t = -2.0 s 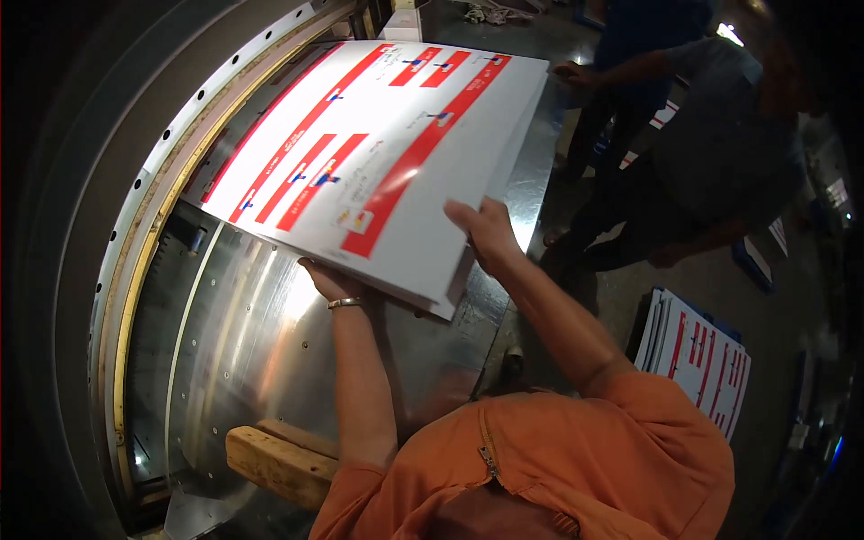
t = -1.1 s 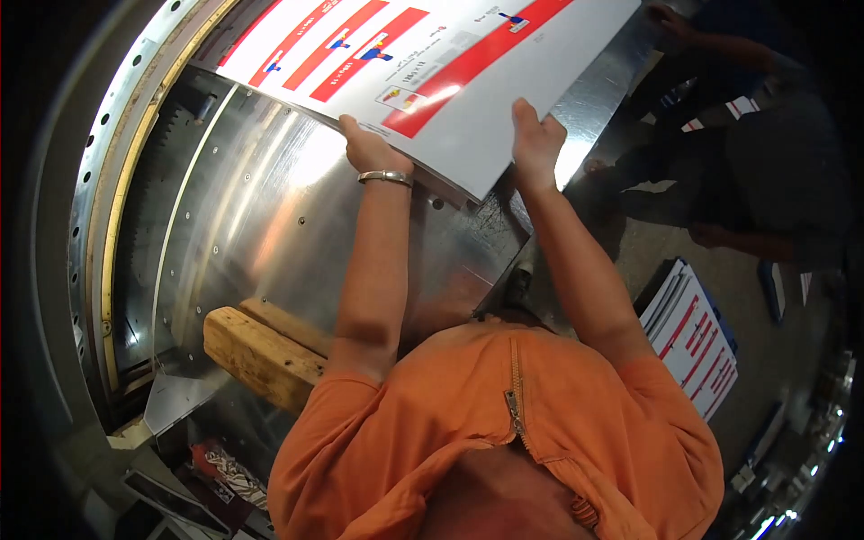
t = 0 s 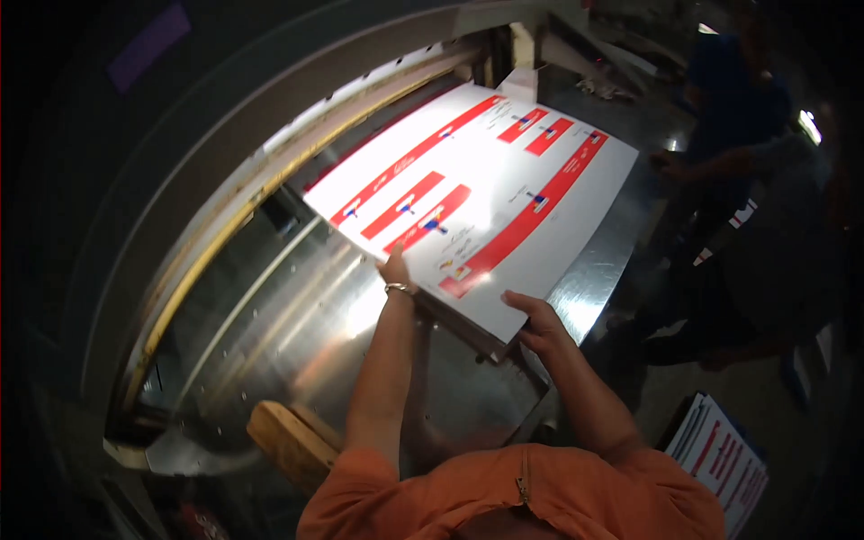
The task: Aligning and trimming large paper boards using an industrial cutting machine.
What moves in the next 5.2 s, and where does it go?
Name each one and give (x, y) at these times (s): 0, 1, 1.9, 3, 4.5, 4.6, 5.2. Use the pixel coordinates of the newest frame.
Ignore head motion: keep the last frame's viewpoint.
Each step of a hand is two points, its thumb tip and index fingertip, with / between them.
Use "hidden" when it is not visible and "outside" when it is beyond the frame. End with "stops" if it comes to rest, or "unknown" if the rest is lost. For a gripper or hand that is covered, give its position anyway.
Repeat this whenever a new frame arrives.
stack of red-and-white printed paper boards: (475, 186) (498, 186) (493, 202) (487, 202) (473, 220) (472, 225) (481, 226)
left hand: (399, 242)/(390, 242) (391, 240)/(380, 235) (421, 263)/(395, 261) (422, 273)/(399, 268) (427, 264)/(393, 269) (427, 263)/(396, 271) (501, 353)/(469, 326)
right hand: (508, 291)/(501, 289) (519, 277)/(514, 266) (520, 276)/(516, 277) (511, 295)/(507, 291) (499, 288)/(496, 292) (500, 288)/(496, 294) (510, 338)/(511, 336)

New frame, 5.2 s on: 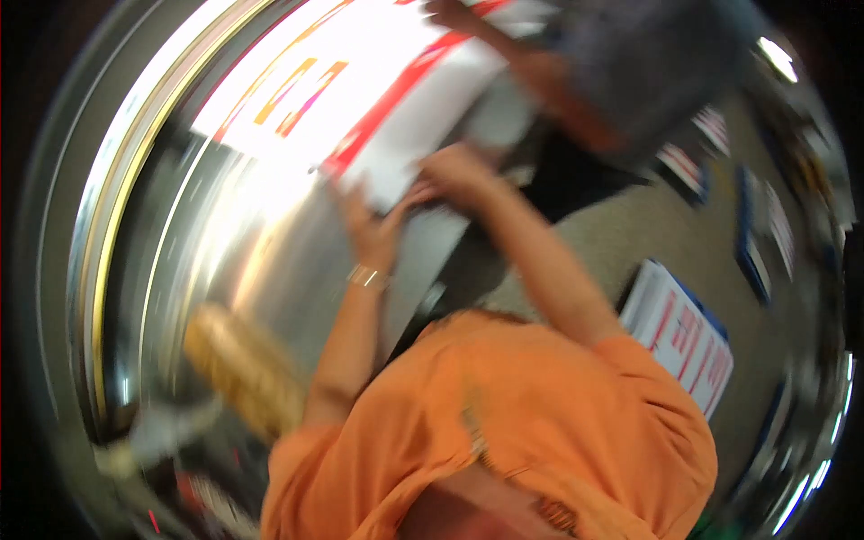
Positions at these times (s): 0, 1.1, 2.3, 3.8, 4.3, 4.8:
stack of red-and-white printed paper boards: (371, 74) (372, 52) (360, 48) (360, 59) (368, 48) (377, 35)
left hand: (405, 206)/(365, 181) (315, 158)/(303, 157) (331, 139)/(322, 138) (308, 117)/(316, 116) (300, 132)/(311, 132) (306, 131)/(311, 132)
right hand: (415, 187)/(418, 185) (396, 152)/(381, 164) (402, 150)/(397, 152) (394, 129)/(391, 133) (392, 133)/(397, 139) (393, 135)/(392, 143)

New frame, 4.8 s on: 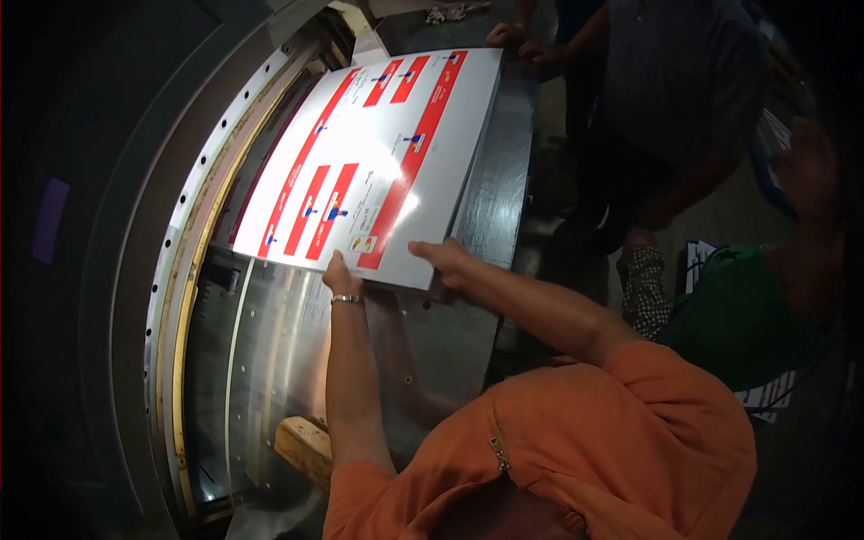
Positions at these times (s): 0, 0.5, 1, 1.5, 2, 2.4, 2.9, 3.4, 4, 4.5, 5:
stack of red-and-white printed paper boards: (367, 155) (370, 170) (367, 184) (370, 171) (374, 162) (372, 165) (371, 164) (369, 163) (371, 159) stops
left hand: (337, 248)/(341, 247) (329, 256)/(328, 251) (456, 292)/(396, 279) (448, 288)/(398, 274) (423, 278)/(378, 280) (384, 267)/(353, 271) (383, 266)/(351, 272) (370, 263)/(349, 263) stops
right hand: (409, 244)/(410, 247) (424, 242)/(422, 250) (475, 240)/(473, 236) (459, 256)/(462, 219) (456, 239)/(469, 205) (446, 238)/(470, 196) (447, 238)/(470, 196) (450, 237)/(472, 195) (448, 237)/(470, 198) (441, 258)/(466, 215) (453, 351)/(456, 294)

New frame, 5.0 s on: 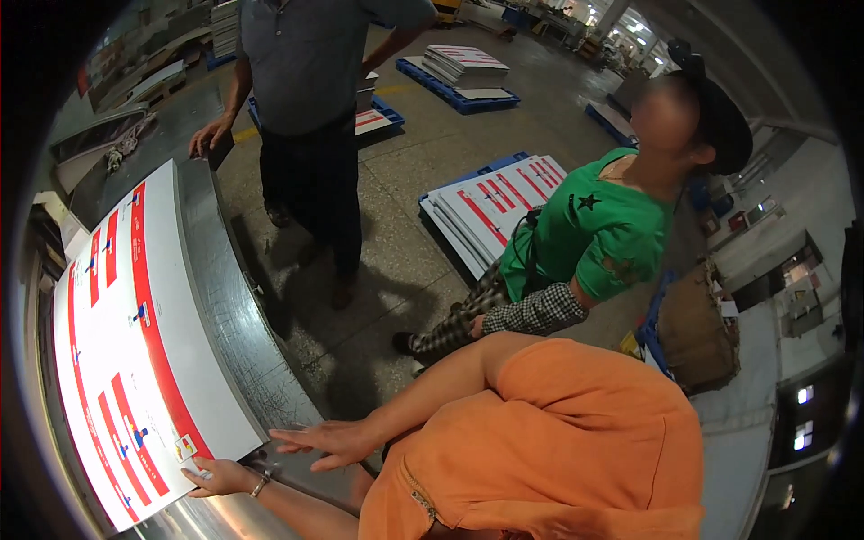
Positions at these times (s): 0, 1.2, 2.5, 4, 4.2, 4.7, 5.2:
wooden block: outside outside outside (321, 413) (287, 365) (245, 333) (286, 328)
left hand: (192, 458)/(183, 467) (239, 405)/(219, 392) outside (338, 439)/(282, 429) (305, 389)/(256, 374) (238, 333)/(198, 312) (293, 355)/(257, 324)
right hand: (320, 470)/(274, 427) (438, 363)/(428, 356) (461, 326)/(456, 328) (453, 347)/(446, 343) (447, 345)/(442, 342) (464, 343)/(460, 341) (478, 345)/(475, 345)

